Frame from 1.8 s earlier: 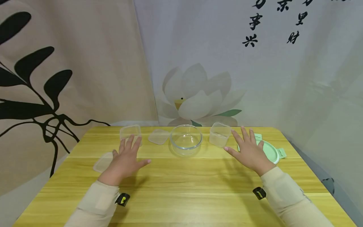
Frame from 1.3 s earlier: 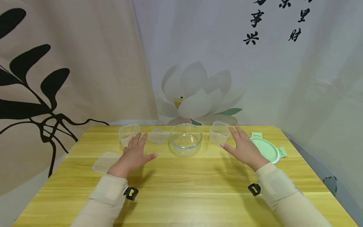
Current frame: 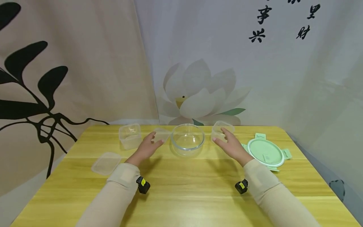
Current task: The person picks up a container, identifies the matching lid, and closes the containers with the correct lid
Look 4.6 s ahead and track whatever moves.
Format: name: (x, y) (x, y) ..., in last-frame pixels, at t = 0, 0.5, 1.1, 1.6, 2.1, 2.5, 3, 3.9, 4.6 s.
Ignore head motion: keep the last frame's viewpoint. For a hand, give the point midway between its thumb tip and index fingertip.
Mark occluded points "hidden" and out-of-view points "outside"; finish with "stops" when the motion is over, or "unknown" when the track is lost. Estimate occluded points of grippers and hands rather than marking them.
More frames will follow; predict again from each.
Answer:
round clear glass bowl: (188, 140) (188, 140) (188, 140) (187, 140) (188, 140) (187, 140) (187, 142) (188, 150) (192, 160)
left hand: (156, 136) (160, 136) (167, 136) (169, 138) (171, 138) (171, 139) (171, 141) (171, 151) (174, 163)
right hand: (214, 132) (209, 135) (204, 136) (202, 138) (199, 138) (199, 138) (199, 140) (203, 149) (207, 159)

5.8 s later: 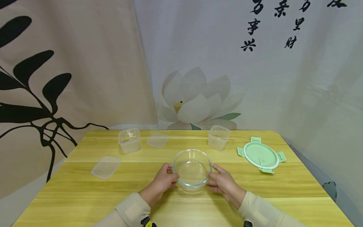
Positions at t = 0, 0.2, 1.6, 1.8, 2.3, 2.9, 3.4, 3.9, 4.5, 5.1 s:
right hand: (206, 170) (206, 170) (216, 160) (220, 157) (234, 149) (250, 146) (260, 146) (268, 146) (275, 148) (276, 151)

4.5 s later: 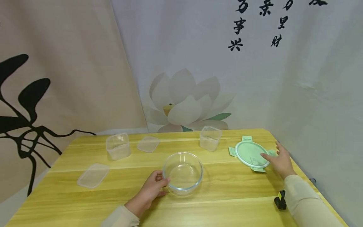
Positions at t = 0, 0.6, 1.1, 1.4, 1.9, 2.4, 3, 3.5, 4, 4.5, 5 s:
right hand: (265, 146) (266, 150) (266, 153) (266, 153) (266, 152) (271, 152) (269, 153) stops

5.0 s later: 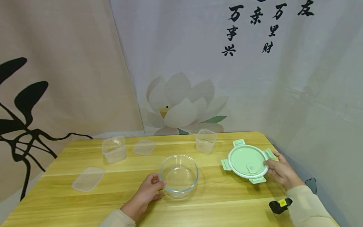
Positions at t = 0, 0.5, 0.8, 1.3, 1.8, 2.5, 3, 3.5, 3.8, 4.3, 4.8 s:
round clear glass bowl: (179, 176) (178, 175) (177, 176) (172, 180) stops
round green lid with four latches: (248, 161) (247, 160) (244, 159) (236, 156) (223, 155) (211, 155) (202, 153) (193, 154) (191, 153) (190, 151) (187, 150)
left hand: (160, 179) (160, 178) (159, 178) (156, 175) (153, 164) (164, 155) (171, 152) (173, 155) (172, 155) (171, 155) (168, 154)
right hand: (261, 155) (263, 154) (260, 152) (252, 149) (240, 146) (226, 143) (217, 141) (207, 140) (205, 140) stops

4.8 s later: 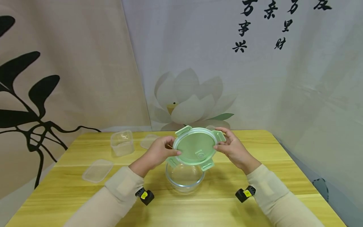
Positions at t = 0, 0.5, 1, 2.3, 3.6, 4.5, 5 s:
round green lid with four latches: (195, 146) (190, 141) (188, 143) (190, 156) (191, 157) (185, 161) (185, 164)
left hand: (176, 150) (171, 147) (169, 149) (168, 157) (160, 150) (165, 161) (165, 164)
right hand: (211, 138) (215, 136) (209, 140) (199, 150) (204, 149) (198, 153) (198, 157)

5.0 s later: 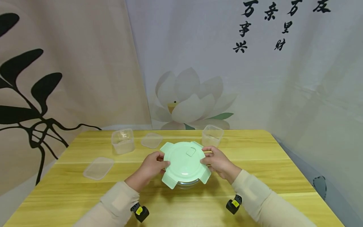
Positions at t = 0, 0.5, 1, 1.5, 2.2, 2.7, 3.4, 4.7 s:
right hand: (198, 155) (198, 157) (198, 158) (198, 158) (199, 160) (200, 159) (199, 160) (198, 162)

